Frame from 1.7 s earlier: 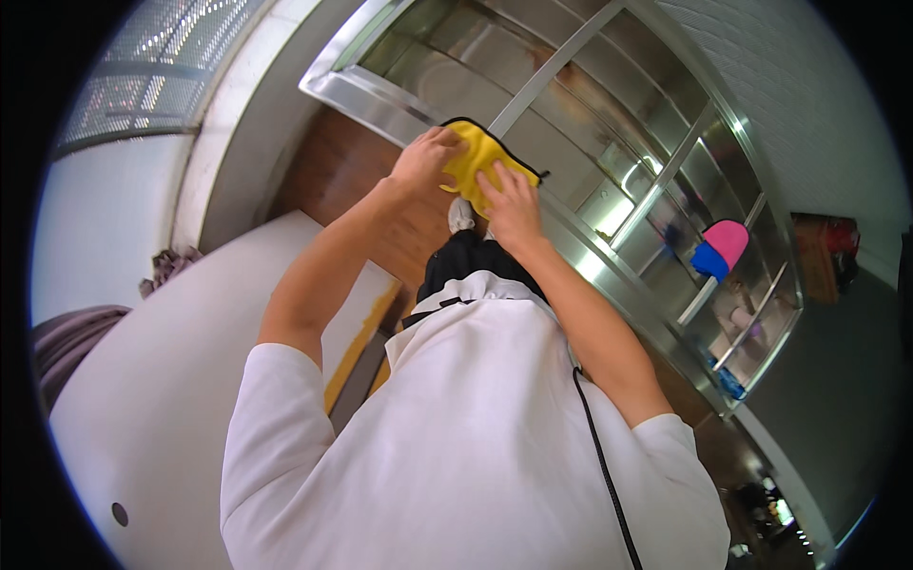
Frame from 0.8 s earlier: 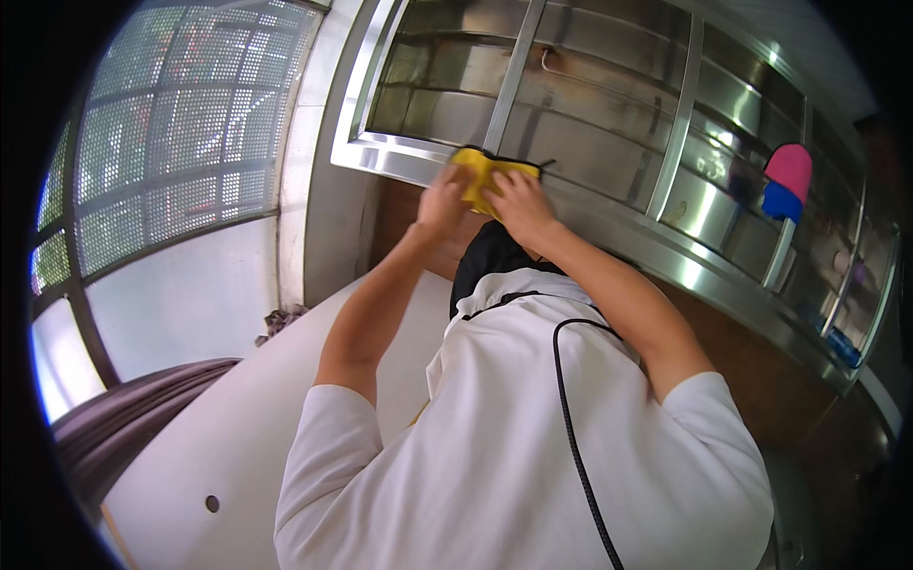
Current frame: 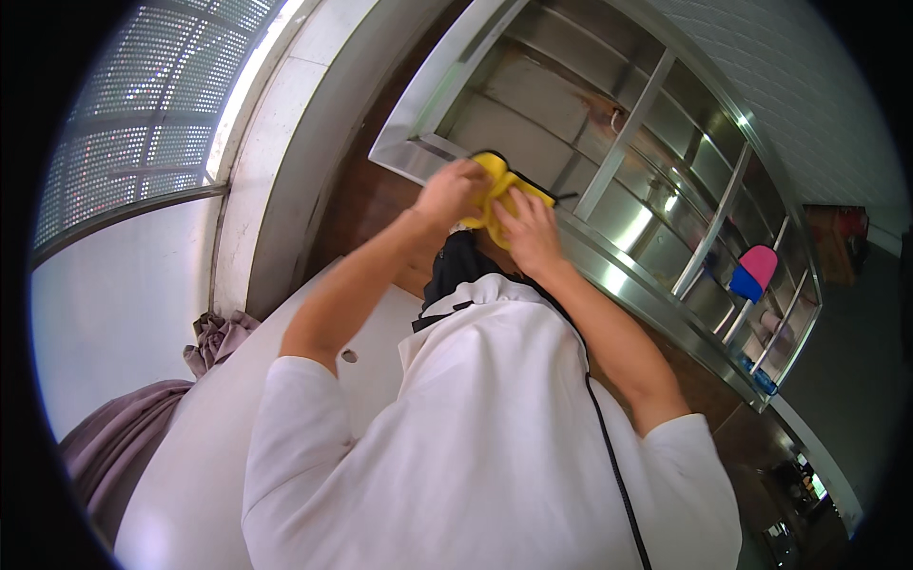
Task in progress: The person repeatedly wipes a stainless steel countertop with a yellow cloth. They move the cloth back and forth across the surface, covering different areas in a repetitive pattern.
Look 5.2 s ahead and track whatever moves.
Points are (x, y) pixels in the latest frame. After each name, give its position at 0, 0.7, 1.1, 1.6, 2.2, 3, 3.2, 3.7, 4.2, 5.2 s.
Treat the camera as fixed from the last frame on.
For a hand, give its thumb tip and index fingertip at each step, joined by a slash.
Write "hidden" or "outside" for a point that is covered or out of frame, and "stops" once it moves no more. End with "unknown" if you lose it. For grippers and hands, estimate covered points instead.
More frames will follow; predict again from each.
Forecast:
yellow cloth with black trim: (504, 191) (566, 237) (440, 162) (563, 238) (419, 150) (420, 139) (424, 126) (481, 53) (470, 74) (457, 93)
left hand: (477, 214)/(491, 182) (549, 253)/(561, 236) (410, 185)/(420, 147) (540, 255)/(558, 231) (392, 153)/(423, 144) (398, 134)/(428, 134) (406, 114)/(434, 119) (460, 35)/(489, 44) (455, 56)/(482, 66) (439, 76)/(466, 90)
right hand: (511, 233)/(495, 201) (561, 268)/(555, 244) (446, 198)/(439, 178) (556, 266)/(552, 239) (402, 174)/(411, 150) (385, 151)/(400, 138) (388, 134)/(405, 122) (445, 47)/(455, 44) (439, 72)/(461, 63) (421, 101)/(442, 92)

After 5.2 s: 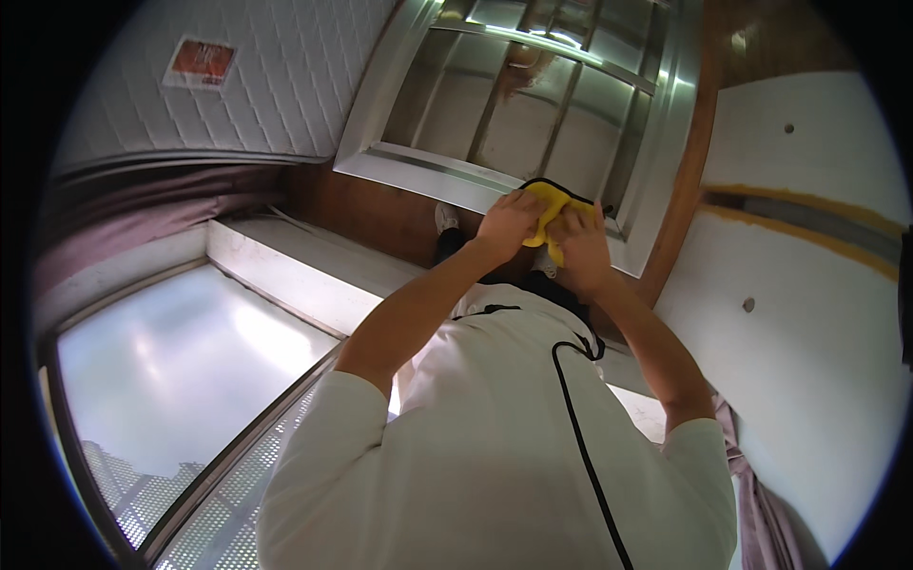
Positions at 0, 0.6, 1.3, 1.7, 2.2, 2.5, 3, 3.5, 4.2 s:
yellow cloth with black trim: (552, 212) (397, 158) (526, 203) (453, 184) (377, 157) (386, 136) (399, 113) (381, 150) (444, 25)
left hand: (532, 232)/(548, 204) (382, 178)/(391, 156) (487, 210)/(503, 193) (409, 192)/(430, 177) (358, 152)/(376, 142) (373, 119)/(392, 119) (384, 102)/(405, 99) (363, 141)/(384, 142) (417, 23)/(442, 16)
right hand: (564, 245)/(553, 226) (411, 189)/(398, 172) (554, 236)/(543, 210) (478, 212)/(468, 189) (375, 185)/(376, 156) (356, 167)/(369, 145) (371, 135)/(387, 117) (350, 161)/(364, 145) (406, 38)/(427, 28)

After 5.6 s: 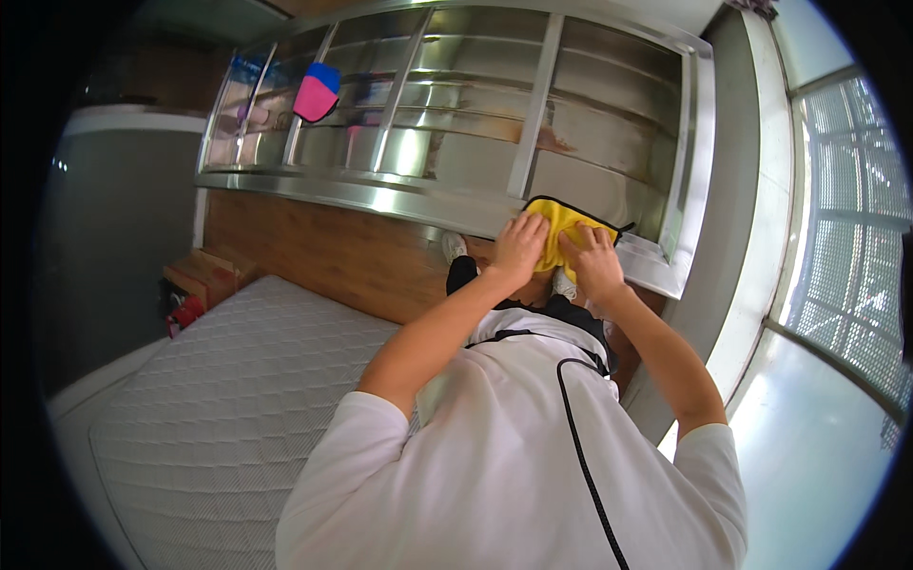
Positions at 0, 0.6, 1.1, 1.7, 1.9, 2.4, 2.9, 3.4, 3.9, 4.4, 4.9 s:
yellow cloth with black trim: (561, 229) (406, 187) (443, 195) (490, 209) (489, 210) (309, 178) (381, 183) (289, 183) (387, 189) (272, 177) (286, 177)
left hand: (535, 251)/(546, 220) (394, 203)/(396, 189) (423, 212)/(427, 195) (473, 227)/(479, 211) (463, 229)/(472, 207) (296, 197)/(297, 174) (366, 200)/(372, 189) (274, 198)/(275, 174) (374, 205)/(379, 195) (260, 198)/(262, 174) (278, 192)/(280, 181)
right hand: (575, 265)/(562, 234) (415, 220)/(403, 198) (458, 235)/(442, 202) (494, 246)/(485, 221) (500, 245)/(491, 215) (321, 205)/(308, 186) (388, 217)/(379, 193) (301, 197)/(294, 185) (382, 218)/(376, 201) (280, 200)/(271, 181) (290, 200)/(285, 182)

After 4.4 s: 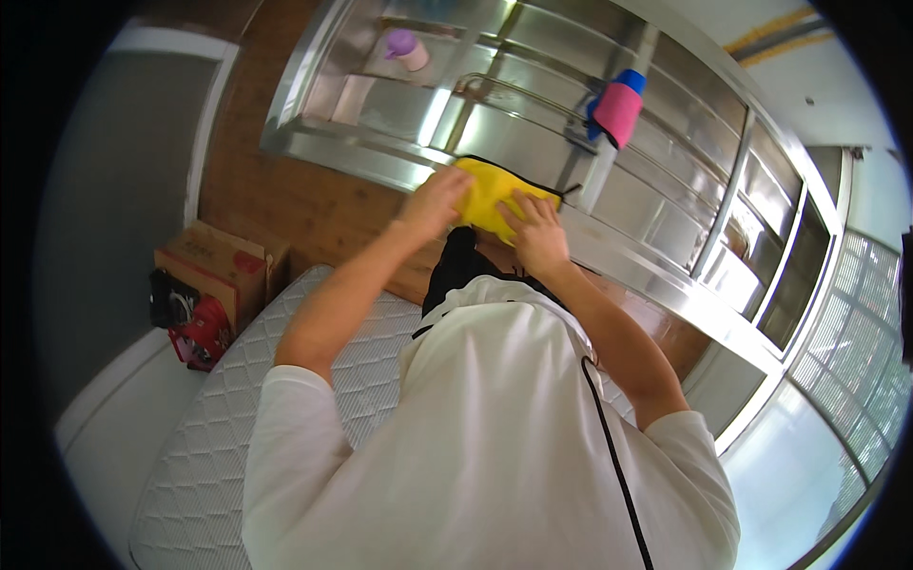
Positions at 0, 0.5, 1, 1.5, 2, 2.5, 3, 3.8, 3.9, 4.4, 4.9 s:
yellow cloth with black trim: (495, 195) (540, 212) (444, 170) (542, 214) (468, 180) (313, 130) (401, 155) (395, 159) (404, 162) (318, 145) (310, 101)
left hand: (452, 216)/(469, 180) (511, 225)/(519, 211) (409, 192)/(424, 163) (520, 229)/(530, 212) (437, 195)/(450, 174) (300, 151)/(305, 127) (377, 168)/(385, 156) (375, 188)/(390, 160) (376, 187)/(393, 160) (289, 159)/(304, 143) (307, 80)/(324, 77)
right hand: (513, 239)/(500, 204) (549, 253)/(544, 224) (459, 211)/(446, 183) (540, 250)/(534, 225) (486, 223)/(476, 191) (319, 160)/(309, 143) (414, 191)/(405, 160) (399, 195)/(395, 168) (415, 201)/(409, 172) (323, 174)/(319, 147) (286, 135)/(298, 111)

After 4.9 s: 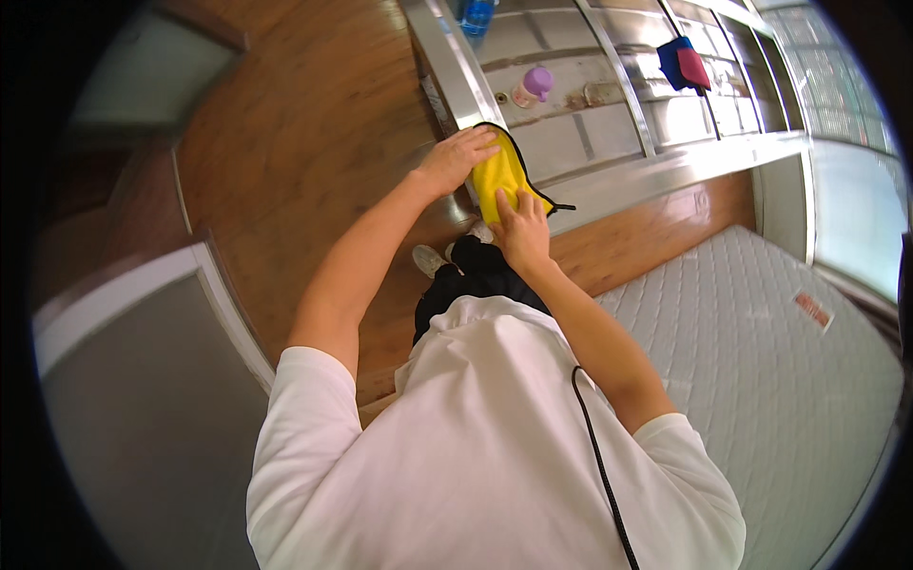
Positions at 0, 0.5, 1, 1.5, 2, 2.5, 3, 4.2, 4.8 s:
yellow cloth with black trim: (504, 175) (520, 216) (483, 133) (443, 52) (518, 213) (500, 170) (441, 31) (469, 95) (427, 13)
left hand: (473, 159)/(497, 145) (502, 220)/(515, 210) (448, 132)/(482, 122) (410, 45)/(441, 27) (482, 200)/(510, 205) (458, 153)/(494, 153) (399, 27)/(434, 16) (403, 93)/(455, 82) outside
right hand: (495, 226)/(499, 192) (500, 251)/(507, 223) (462, 165)/(469, 139) (436, 91)/(443, 62) (504, 241)/(517, 220) (484, 197)/(499, 176) (427, 60)/(440, 40) (451, 121)/(473, 97) (401, 37)/(433, 20)

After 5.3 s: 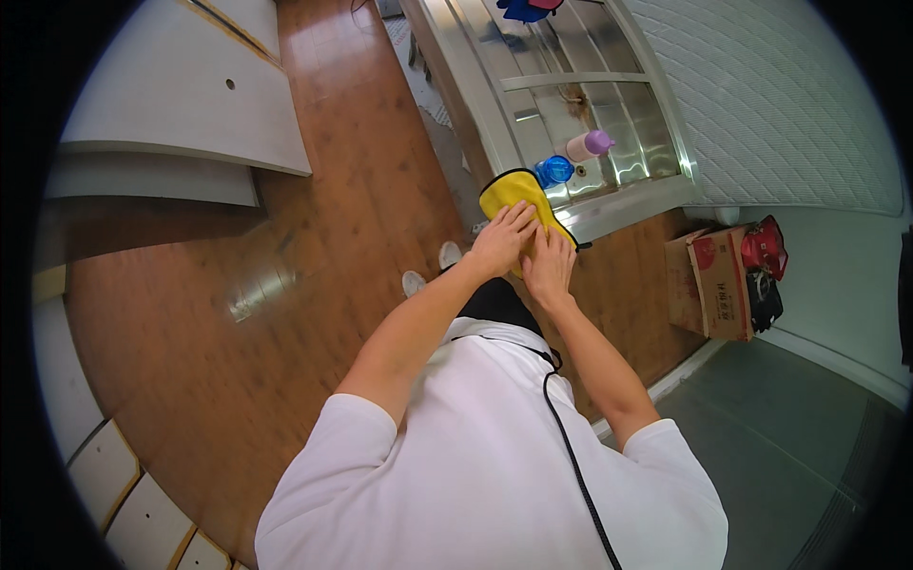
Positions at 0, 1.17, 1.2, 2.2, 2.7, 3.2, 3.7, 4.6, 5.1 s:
yellow cloth with black trim: (522, 209) (494, 126) (488, 118) (489, 127) (445, 25) (482, 67) outside outside outside
left hand: (517, 248)/(537, 221) (465, 134)/(486, 116) (464, 120)/(481, 103) (465, 136)/(486, 125) (428, 31)/(449, 18) (465, 74)/(478, 70) outside outside outside
right hand: (526, 260)/(540, 225) (467, 154)/(491, 123) (463, 141)/(486, 111) (474, 159)/(483, 129) (430, 51)/(443, 26) (466, 104)/(475, 73) (412, 8)/outside outside outside

